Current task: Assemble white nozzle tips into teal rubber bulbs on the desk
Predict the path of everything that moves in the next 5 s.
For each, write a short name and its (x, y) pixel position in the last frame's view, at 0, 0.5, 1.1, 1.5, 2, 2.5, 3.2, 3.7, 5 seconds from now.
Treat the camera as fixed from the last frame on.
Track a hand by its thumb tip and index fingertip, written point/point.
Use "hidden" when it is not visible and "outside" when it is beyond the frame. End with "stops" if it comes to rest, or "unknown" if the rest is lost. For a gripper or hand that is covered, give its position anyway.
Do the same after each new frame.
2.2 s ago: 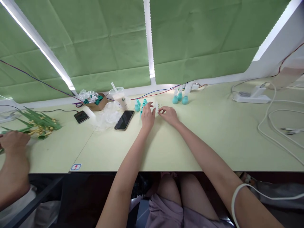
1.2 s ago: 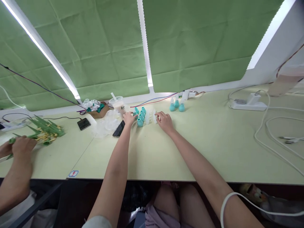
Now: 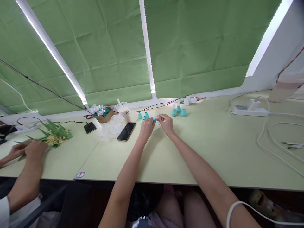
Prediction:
teal rubber bulb: (153, 120) (137, 116) (140, 120) stops
white nozzle tip: (157, 118) (177, 115) (166, 116) (166, 116) (163, 118) (155, 122) (153, 123) (151, 121) (149, 122)
left hand: (155, 121)/(154, 121) (139, 113)/(138, 115) (139, 116)/(138, 116) (140, 116)/(139, 116) (138, 115)/(134, 112) (154, 124)/(154, 121) (155, 124)/(155, 124) (152, 121)/(148, 119) (149, 122)/(149, 119)
right hand: (157, 116)/(156, 117) (174, 112)/(174, 111) (165, 117)/(165, 115) (165, 117)/(164, 114) (162, 119)/(162, 116) (153, 123)/(155, 122) (154, 121)/(155, 122) (155, 118)/(154, 117) (164, 115)/(162, 115)

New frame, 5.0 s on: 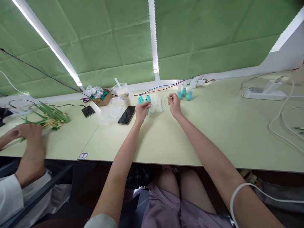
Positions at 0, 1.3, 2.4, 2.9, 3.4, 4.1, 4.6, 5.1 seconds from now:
teal rubber bulb: (180, 96) (180, 96) (180, 96) (180, 96) (175, 96) (159, 113) (137, 102) (138, 105)
white nozzle tip: (151, 104) (151, 107) (152, 112) stops
translucent white nozzle cap: (180, 88) (180, 88) (180, 88) (180, 88) (175, 96) (167, 109) (172, 106) (173, 106)
left hand: (150, 106)/(151, 103) (151, 107)/(152, 104) (153, 113)/(154, 110) (150, 106)/(151, 103) (148, 105)/(150, 103) (164, 113)/(163, 110) (139, 98)/(140, 99) (139, 100)/(137, 101)
right hand: (168, 97)/(165, 98) (157, 108)/(157, 110) (167, 103)/(166, 103) (178, 95)/(180, 87) (176, 92)/(172, 89) (165, 109)/(165, 108) (170, 107)/(169, 105) (170, 106)/(169, 107)

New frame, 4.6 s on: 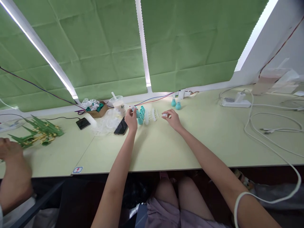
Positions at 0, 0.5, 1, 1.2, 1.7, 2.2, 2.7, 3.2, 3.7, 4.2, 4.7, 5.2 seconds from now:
translucent white nozzle cap: (164, 115) (165, 116) (164, 116) (164, 118) (161, 116) (158, 117) (158, 119) (159, 119) (158, 119) (158, 118) (153, 117) (153, 118)
left hand: (135, 109)/(136, 110) (135, 111)/(133, 112) (134, 114)/(132, 114) (135, 114)/(131, 111) (162, 117)/(161, 115) (158, 119)/(159, 117) (158, 120)/(159, 118) (159, 120)/(159, 118) (158, 120)/(158, 118) (159, 120)/(159, 117) (152, 118)/(154, 115) (151, 119)/(153, 117)

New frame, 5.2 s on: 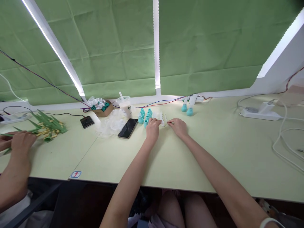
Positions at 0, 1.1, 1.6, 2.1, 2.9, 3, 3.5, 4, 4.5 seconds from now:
teal rubber bulb: (141, 120) (141, 120) (141, 120) (140, 120) (161, 122) (161, 123) (161, 124) (156, 121) (161, 124)
left hand: (159, 123)/(162, 122) (163, 125)/(164, 125) (138, 117)/(136, 112) (141, 121)/(138, 117) (165, 121)/(163, 120) (165, 121)/(163, 121) (165, 123)/(163, 121) (160, 121)/(158, 120) (165, 123)/(162, 122)
right hand: (169, 123)/(167, 123) (164, 128)/(163, 127) (165, 127)/(165, 128) (167, 124)/(166, 121) (168, 118)/(166, 118) (169, 118)/(166, 118) (169, 118)/(168, 120) (180, 110)/(179, 112) (168, 119)/(167, 119)

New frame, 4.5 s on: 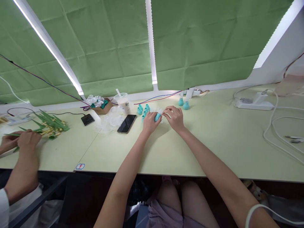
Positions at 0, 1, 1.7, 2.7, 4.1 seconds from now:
teal rubber bulb: (157, 118) (144, 112) (144, 113) (156, 114) (137, 115)
white nozzle tip: (160, 113) (145, 107) (146, 108) (160, 111) (156, 126)
left hand: (161, 117)/(158, 117) (147, 110)/(145, 113) (147, 111)/(146, 114) (158, 116)/(157, 111) (138, 114)/(136, 111)
right hand: (163, 113)/(162, 113) (169, 107)/(168, 107) (155, 121)/(156, 123) (158, 112)/(158, 111) (159, 127)/(154, 128)

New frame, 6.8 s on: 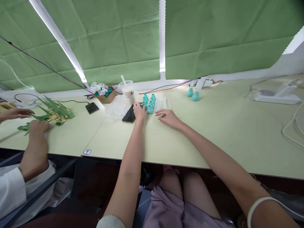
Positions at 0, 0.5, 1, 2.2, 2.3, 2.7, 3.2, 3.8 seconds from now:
right hand: (159, 118)/(155, 117) (159, 123)/(155, 119) (157, 120)/(156, 120) (159, 119)/(154, 117) (158, 119)/(153, 115) (157, 119)/(153, 113) (179, 96)/(177, 92) (195, 88)/(195, 86)

